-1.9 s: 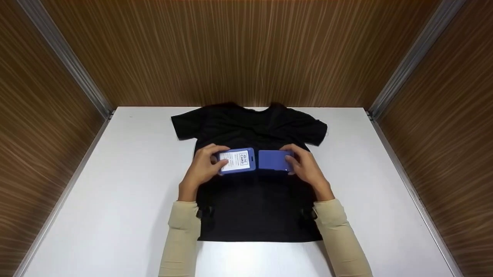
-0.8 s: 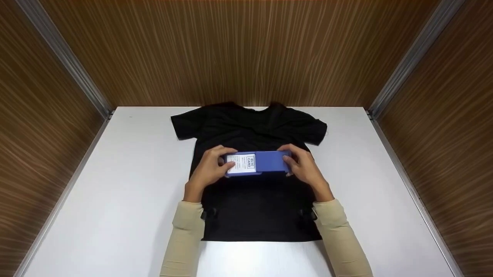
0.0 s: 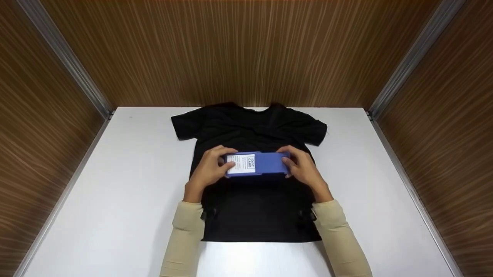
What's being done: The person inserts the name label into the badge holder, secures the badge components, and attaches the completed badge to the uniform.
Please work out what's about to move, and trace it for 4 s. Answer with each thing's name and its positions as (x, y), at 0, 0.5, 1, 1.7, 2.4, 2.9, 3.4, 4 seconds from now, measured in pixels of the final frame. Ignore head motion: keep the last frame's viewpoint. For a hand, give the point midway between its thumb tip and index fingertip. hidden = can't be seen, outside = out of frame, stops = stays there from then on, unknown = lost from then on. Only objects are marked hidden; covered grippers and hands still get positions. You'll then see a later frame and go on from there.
right hand: (284, 155) (284, 154) (283, 155) (280, 157) (277, 158) stops

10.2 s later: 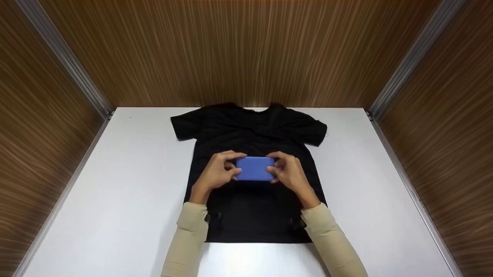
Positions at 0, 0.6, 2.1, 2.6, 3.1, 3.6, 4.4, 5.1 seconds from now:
blue badge holder with white name card: (254, 168) (256, 168) (244, 166) (245, 167) stops
blue badge back cover: (254, 168) (256, 168) (243, 166) (244, 167) stops
left hand: (248, 162) (252, 163) (253, 165) (254, 167) stops
right hand: (270, 162) (271, 161) (284, 159) (287, 167) (288, 172) (287, 171) (286, 168) (286, 164)

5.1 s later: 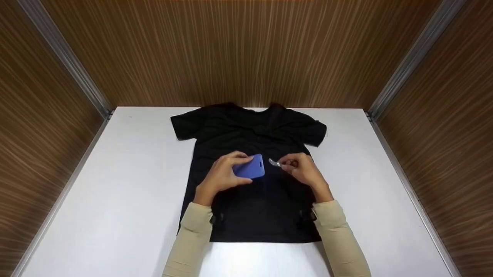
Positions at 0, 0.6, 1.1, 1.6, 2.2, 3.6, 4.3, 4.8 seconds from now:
blue badge holder with white name card: (248, 167) (249, 166) (249, 166) (250, 167) (250, 166) (260, 172) (256, 174) (254, 178)
metal badge clip with clear strap: (278, 164) (276, 164) (272, 166) (270, 166) (269, 164) (265, 164) (263, 167) (261, 169)
right hand: (285, 164) (282, 163) (279, 164) (276, 165) (276, 163) (273, 162) (271, 165) (270, 167)

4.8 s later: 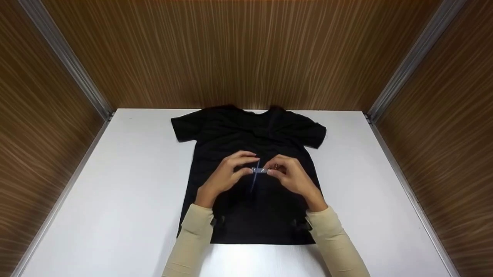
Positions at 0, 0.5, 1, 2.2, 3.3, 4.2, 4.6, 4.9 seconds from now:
blue badge holder with white name card: (254, 180) (253, 184) (253, 188) (244, 190) stops
left hand: (261, 163) (262, 165) (262, 172) (263, 173) (262, 175) (260, 177) stops

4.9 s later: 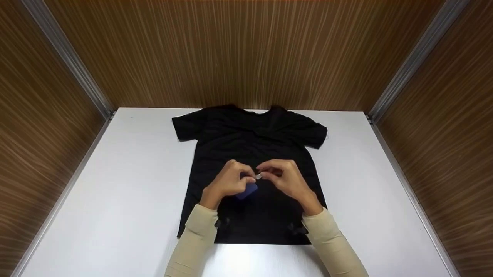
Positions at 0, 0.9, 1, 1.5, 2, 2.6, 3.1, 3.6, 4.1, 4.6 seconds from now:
blue badge holder with white name card: (245, 189) (244, 190) (244, 190) (255, 188) (257, 185) (260, 187) (264, 191) (265, 195) (261, 192) (260, 191)
left hand: (258, 178) (259, 177) (260, 177) (266, 175) (266, 170) (268, 168) stops

